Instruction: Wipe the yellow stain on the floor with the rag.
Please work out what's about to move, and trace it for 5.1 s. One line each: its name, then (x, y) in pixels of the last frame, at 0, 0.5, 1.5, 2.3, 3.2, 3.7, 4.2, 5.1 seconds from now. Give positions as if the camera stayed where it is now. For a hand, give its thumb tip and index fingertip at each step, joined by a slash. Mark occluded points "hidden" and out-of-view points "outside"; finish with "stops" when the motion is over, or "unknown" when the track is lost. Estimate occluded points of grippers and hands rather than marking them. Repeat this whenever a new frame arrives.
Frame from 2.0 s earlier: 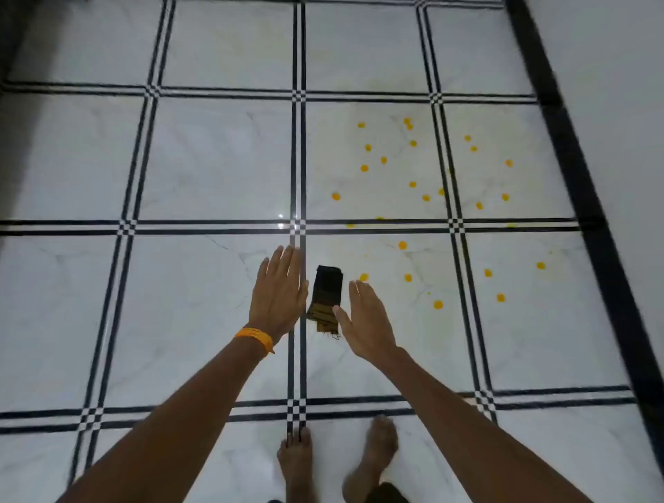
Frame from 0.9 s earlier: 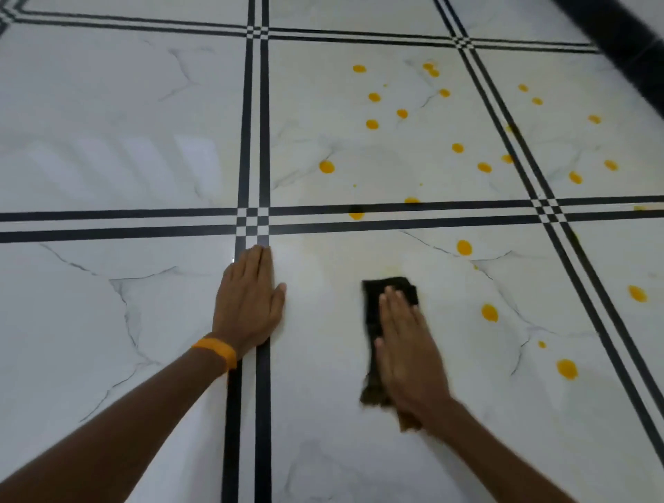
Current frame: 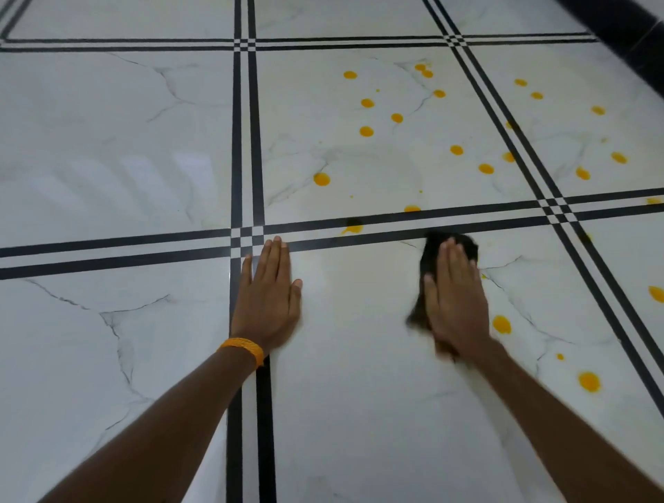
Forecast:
dark brown plaid rag: (446, 290) (490, 281) (425, 318) (529, 357) (620, 408) outside outside outside
left hand: (295, 279)/(282, 245) (296, 281)/(284, 245) (357, 292)/(335, 256) (412, 290)/(395, 250) (501, 285)/(489, 247) (511, 285)/(489, 248) (565, 287)/(547, 247) (567, 286)/(547, 247)
right hand: (432, 274)/(448, 248) (479, 260)/(501, 244) (411, 313)/(420, 276) (513, 344)/(527, 310) (603, 391)/(623, 357) outside outside outside

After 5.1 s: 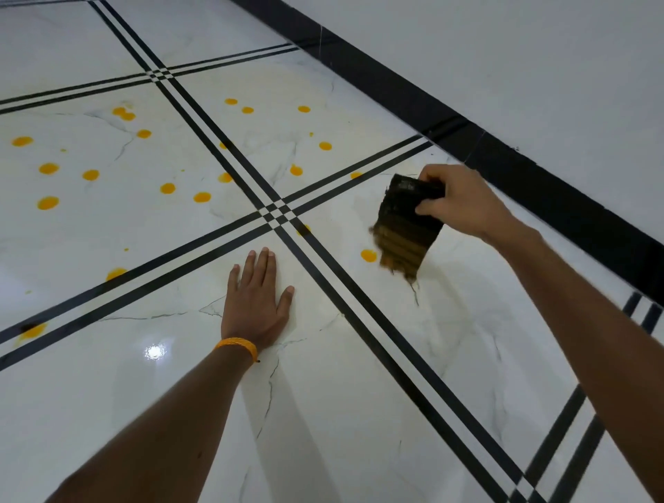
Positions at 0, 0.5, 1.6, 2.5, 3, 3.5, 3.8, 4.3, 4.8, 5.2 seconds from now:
dark brown plaid rag: (406, 225) (375, 267) (354, 274) (324, 264) (356, 259) (444, 229) (444, 212) (406, 197) (367, 180) (391, 188)
left hand: (288, 286)/(268, 254) (289, 285)/(270, 253) (282, 284)/(267, 252) (250, 249)/(237, 224) (251, 247)/(237, 223) (303, 223)/(282, 201) (320, 217)/(299, 196) stops
right hand: (418, 207)/(417, 198) (374, 247)/(369, 248) (329, 263)/(337, 235) (303, 262)/(296, 237) (337, 252)/(333, 226) (427, 207)/(439, 197) (426, 193)/(435, 178) (388, 172)/(404, 165) (346, 161)/(360, 150) (372, 167)/(387, 156)

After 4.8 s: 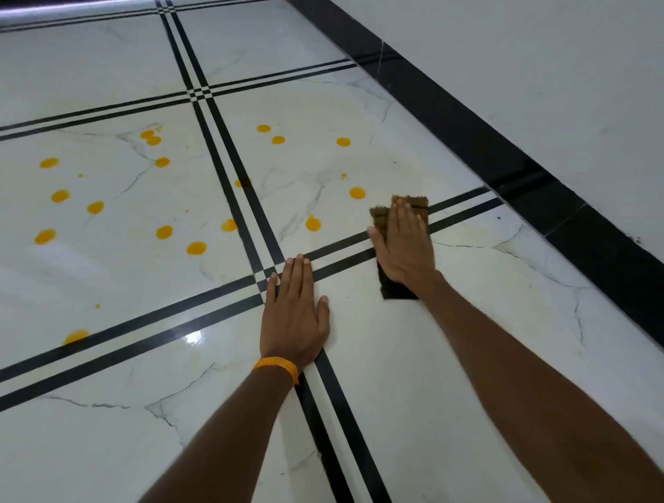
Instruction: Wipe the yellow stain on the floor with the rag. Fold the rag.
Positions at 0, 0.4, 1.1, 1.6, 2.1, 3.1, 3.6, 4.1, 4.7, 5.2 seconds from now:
dark brown plaid rag: (399, 248) (431, 262) (425, 373) (438, 378) (393, 337) (348, 353) (382, 329) (372, 346) (427, 363) (439, 362)
left hand: (322, 295)/(305, 260) (322, 296)/(305, 261) (318, 299)/(302, 267) (307, 304)/(310, 287) (401, 306)/(395, 278) (368, 310)/(343, 284) (364, 272)/(378, 271) (307, 282)/(314, 274) (424, 226)/(426, 233) (375, 263)/(379, 250)
right hand: (373, 224)/(397, 205) (406, 236)/(433, 218) (396, 355)/(406, 309) (417, 319)/(417, 332) (393, 285)/(403, 293) (374, 274)/(372, 262) (382, 275)/(371, 276) (415, 267)/(416, 275) (425, 155)/(444, 156) (440, 249)/(442, 296)

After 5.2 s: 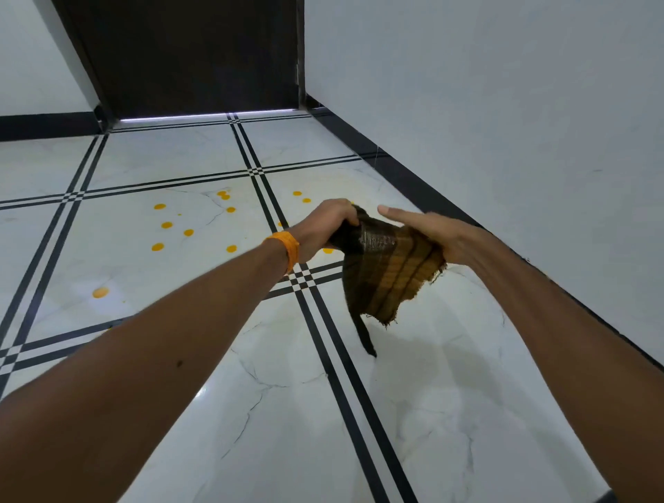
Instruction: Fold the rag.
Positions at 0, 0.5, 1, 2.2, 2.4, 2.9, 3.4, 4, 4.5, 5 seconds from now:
dark brown plaid rag: (384, 268) (391, 255) (356, 270) (355, 277) (356, 267) (365, 255) (363, 255) (367, 254) (361, 260) (358, 255)
left hand: (358, 223)/(360, 221) (356, 195)/(381, 234) (343, 231)/(361, 219) (305, 240)/(315, 234) (308, 220)/(313, 210) (319, 225)/(322, 210) (321, 215)/(324, 212) (332, 205)/(340, 238) (342, 234)/(336, 240) (313, 230)/(322, 220)
right hand: (379, 215)/(386, 244) (393, 203)/(385, 202) (380, 244)/(378, 249) (378, 255)/(374, 245) (391, 233)/(399, 203) (400, 234)/(398, 217) (402, 232)/(408, 232) (412, 219)/(400, 223) (395, 228)/(384, 232) (386, 240)/(412, 217)

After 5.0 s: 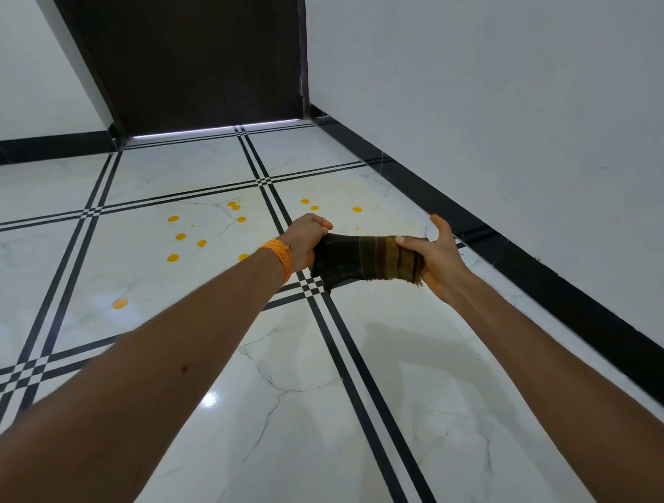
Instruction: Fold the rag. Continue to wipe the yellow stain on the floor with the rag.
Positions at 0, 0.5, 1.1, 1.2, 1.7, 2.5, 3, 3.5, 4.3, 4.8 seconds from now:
dark brown plaid rag: (368, 259) (372, 254) (390, 266) (389, 264) (371, 244) (179, 123) outside outside outside (54, 320)
left hand: (324, 237)/(332, 227) (337, 237)/(336, 230) (364, 271)/(374, 246) (377, 259)/(382, 246) (368, 225)/(372, 218) (171, 87)/(189, 94) outside outside outside (12, 315)/(18, 306)
right hand: (396, 244)/(420, 221) (397, 252)/(397, 228) (372, 226)/(365, 226) (370, 225)/(362, 222) (391, 229)/(371, 257) (198, 93)/(186, 76) outside outside outside (63, 310)/(85, 291)

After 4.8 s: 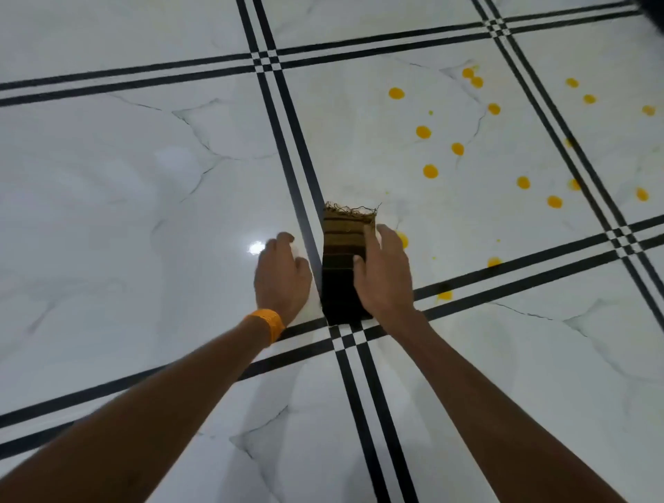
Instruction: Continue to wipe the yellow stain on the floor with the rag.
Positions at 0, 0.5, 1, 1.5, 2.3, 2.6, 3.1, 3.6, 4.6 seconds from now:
dark brown plaid rag: (348, 265) (405, 221) (416, 216) (425, 231) (457, 169) (478, 189) (461, 203) (459, 159) (396, 90)
left hand: (300, 257)/(291, 239) (323, 177)/(316, 148) (351, 174)/(343, 146) (350, 174)/(342, 145) (345, 145)/(338, 116) (343, 144)/(338, 116) (343, 143)/(338, 117) (347, 128)/(340, 111) (345, 88)/(342, 65)
right hand: (359, 255)/(371, 228) (391, 200)/(414, 183) (402, 196)/(424, 178) (410, 209)/(429, 189) (448, 146)/(469, 135) (468, 165)/(486, 154) (448, 182)/(465, 167) (448, 136)/(467, 126) (385, 66)/(398, 53)

